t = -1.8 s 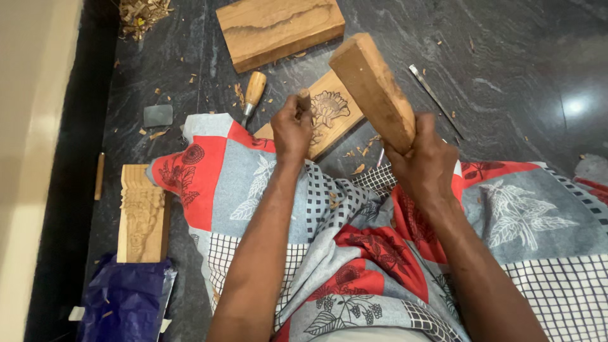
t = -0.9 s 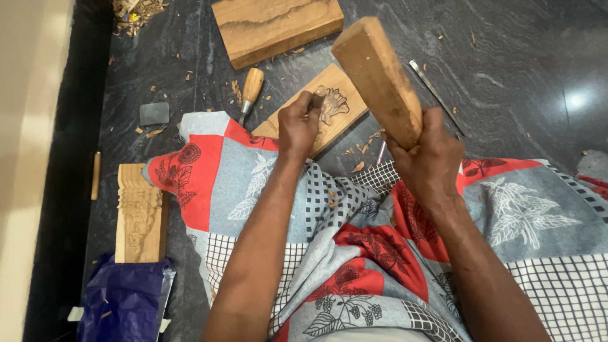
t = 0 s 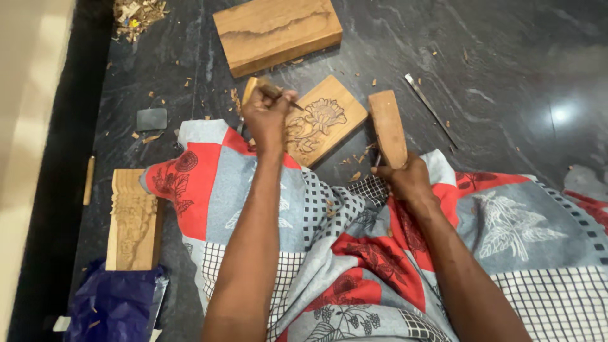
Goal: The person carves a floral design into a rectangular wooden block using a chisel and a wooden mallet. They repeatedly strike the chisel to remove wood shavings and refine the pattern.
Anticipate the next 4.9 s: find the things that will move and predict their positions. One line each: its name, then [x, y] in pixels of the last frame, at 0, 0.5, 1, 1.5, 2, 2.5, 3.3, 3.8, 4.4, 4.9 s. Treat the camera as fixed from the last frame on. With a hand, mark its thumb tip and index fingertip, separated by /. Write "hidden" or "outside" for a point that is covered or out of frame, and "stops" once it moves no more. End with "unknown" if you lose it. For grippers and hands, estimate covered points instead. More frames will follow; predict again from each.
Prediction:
wooden mallet: [389, 131] [392, 136] [394, 129] [355, 91] [409, 111] [399, 114] [429, 80] [449, 76] [375, 81] [401, 143]
small chisel with dark wooden handle: [280, 97] [307, 101] [315, 101] [320, 103] [282, 94] [309, 93] [319, 90] [314, 91] [330, 106] [274, 66]
left hand: [288, 93]/[282, 90] [314, 106]/[306, 98] [320, 107]/[315, 100] [323, 108]/[320, 98] [288, 97]/[282, 99] [315, 97]/[309, 83] [324, 101]/[318, 82] [320, 101]/[313, 86] [332, 109]/[329, 102] [282, 64]/[271, 57]
right hand: [375, 170]/[382, 161] [377, 172]/[385, 167] [379, 167]/[395, 152] [384, 119]/[397, 102] [403, 157]/[430, 142] [398, 161]/[422, 142] [410, 134]/[439, 118] [420, 130]/[456, 114] [384, 127]/[403, 110] [392, 182]/[408, 170]

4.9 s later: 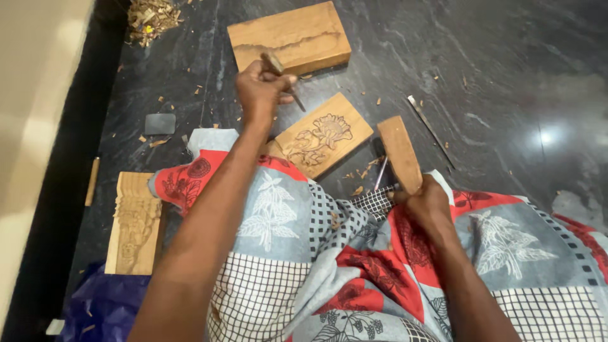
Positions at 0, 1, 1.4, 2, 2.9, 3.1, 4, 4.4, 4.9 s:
wooden mallet: [401, 157] [390, 159] [392, 159] [392, 158] [394, 157] [394, 158] [397, 157] [413, 131] [388, 80]
small chisel with dark wooden handle: [284, 80] [285, 84] [282, 83] [292, 97] [292, 96] [297, 91] [320, 99] [326, 101] [330, 105]
left hand: [292, 79]/[282, 71] [286, 84]/[282, 75] [284, 82]/[281, 75] [292, 98]/[293, 91] [299, 107]/[298, 105] [307, 106]/[303, 99] [320, 116]/[322, 112] [322, 119]/[324, 117] [318, 118]/[324, 121]
right hand: [393, 194]/[407, 183] [377, 193]/[396, 187] [380, 192]/[398, 188] [380, 192]/[398, 183] [382, 192]/[403, 184] [382, 192]/[403, 185] [383, 192]/[395, 183] [389, 173]/[411, 159] [390, 126]/[406, 107]

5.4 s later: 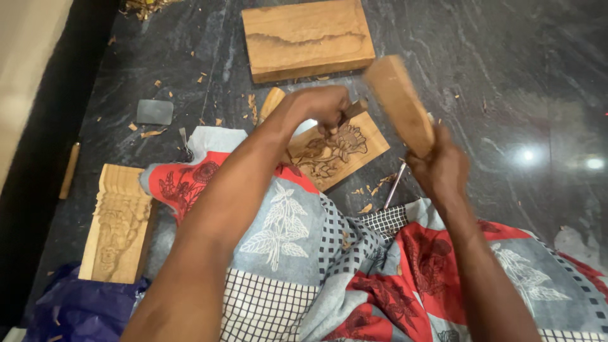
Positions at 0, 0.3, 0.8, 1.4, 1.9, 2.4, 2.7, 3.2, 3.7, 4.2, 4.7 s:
wooden mallet: [403, 109] [443, 139] [439, 141] [448, 116] [468, 49] [429, 78] [435, 143] [411, 157] stops
small chisel with dark wooden handle: [350, 113] [330, 87] [333, 96] [337, 98] [341, 101] [339, 108] [321, 81] [323, 87] [320, 88] [321, 94] [323, 93]
left hand: [334, 127]/[340, 128] [330, 105]/[332, 100] [330, 113]/[332, 111] [332, 117]/[335, 114] [331, 120]/[331, 118] [328, 121]/[331, 123] [324, 98]/[326, 94] [324, 101]/[326, 96] [325, 103]/[325, 96] [324, 115]/[323, 107] [325, 114]/[325, 107]
right hand: [408, 151]/[429, 130] [417, 176]/[437, 168] [416, 179]/[433, 169] [420, 159]/[446, 143] [412, 105]/[436, 86] [411, 132]/[437, 116] [411, 180]/[430, 167] [393, 189]/[402, 186] stops

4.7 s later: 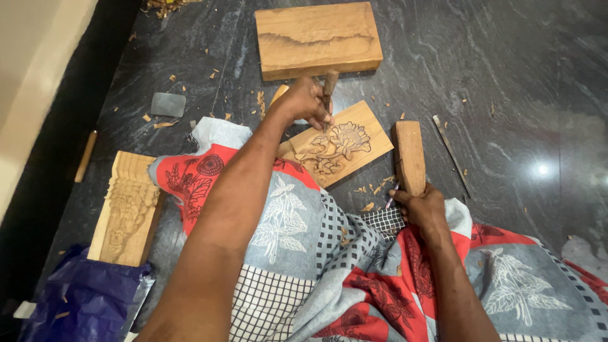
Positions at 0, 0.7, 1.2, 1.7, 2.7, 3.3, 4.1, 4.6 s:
wooden mallet: [410, 161] [446, 60] [384, 69] [424, 72] [406, 51] [374, 62] [442, 151] [438, 155]
small chisel with dark wooden handle: [328, 97] [330, 98] [331, 103] [324, 98] [323, 95] [331, 101] [305, 115] [304, 114]
left hand: [329, 117]/[329, 110] [328, 121]/[331, 116] [328, 121]/[330, 116] [325, 118]/[326, 112] [326, 114]/[326, 105] [327, 123]/[330, 118] [312, 123]/[312, 118] [313, 125]/[312, 119]
right hand: [392, 192]/[401, 189] [413, 116]/[439, 105] [401, 112]/[416, 86] [405, 126]/[431, 110] [407, 104]/[433, 79] [393, 112]/[404, 85] [419, 192]/[443, 179] [417, 195]/[441, 182]

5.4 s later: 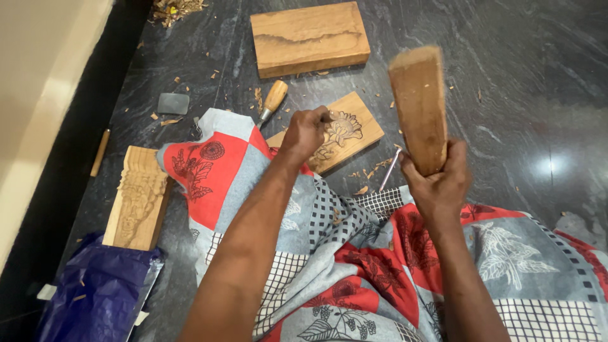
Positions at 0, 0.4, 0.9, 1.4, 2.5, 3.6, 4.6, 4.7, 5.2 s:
wooden mallet: [421, 112] [377, 122] [408, 127] [403, 126] [406, 115] [420, 94] [417, 101] [413, 97] [379, 60]
small chisel with dark wooden handle: [324, 117] [317, 108] [302, 108] [301, 109] [304, 107] [311, 99] stops
left hand: [322, 122]/[330, 116] [312, 109]/[320, 110] [312, 116]/[311, 113] [311, 116]/[311, 114] [315, 113]/[312, 111] [320, 102]/[320, 106] [315, 107]/[314, 95] [317, 106]/[317, 96] [316, 108]/[318, 103]
right hand: [403, 156]/[436, 145] [374, 160]/[397, 144] [392, 165]/[419, 160] [389, 166]/[419, 158] [393, 157]/[424, 144] [395, 143]/[431, 129] [397, 148]/[431, 135] [394, 145]/[430, 129] [374, 110]/[403, 90]

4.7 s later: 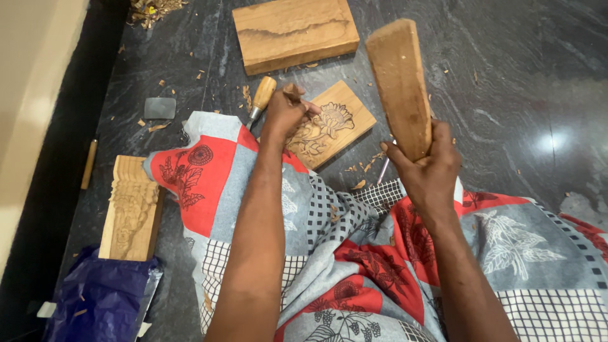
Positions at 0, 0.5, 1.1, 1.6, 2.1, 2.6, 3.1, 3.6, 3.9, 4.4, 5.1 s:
wooden mallet: [402, 91] [364, 53] [406, 72] [416, 53] [359, 40] [418, 69] [416, 55] [394, 69] [398, 155] [391, 158] [390, 155]
small chisel with dark wooden handle: [297, 99] [299, 98] [294, 100] [302, 99] [309, 105] [295, 100] [303, 102] [272, 83] [279, 83] [250, 70] [295, 89]
left hand: [306, 104]/[306, 93] [305, 106]/[306, 101] [306, 107]/[295, 84] [305, 106]/[304, 84] [309, 110]/[308, 86] [304, 105]/[292, 78] [307, 111]/[298, 79] [292, 78]/[287, 66] [291, 83]/[290, 79] [259, 71]/[260, 67] [302, 95]/[303, 89]
right hand: [384, 143]/[421, 124] [362, 106]/[391, 84] [388, 127]/[422, 112] [379, 98]/[422, 87] [366, 94]/[392, 77] [399, 122]/[437, 107] [390, 106]/[428, 88] [382, 127]/[415, 109] [379, 176]/[385, 178] [375, 176]/[378, 177] [373, 174]/[376, 175]

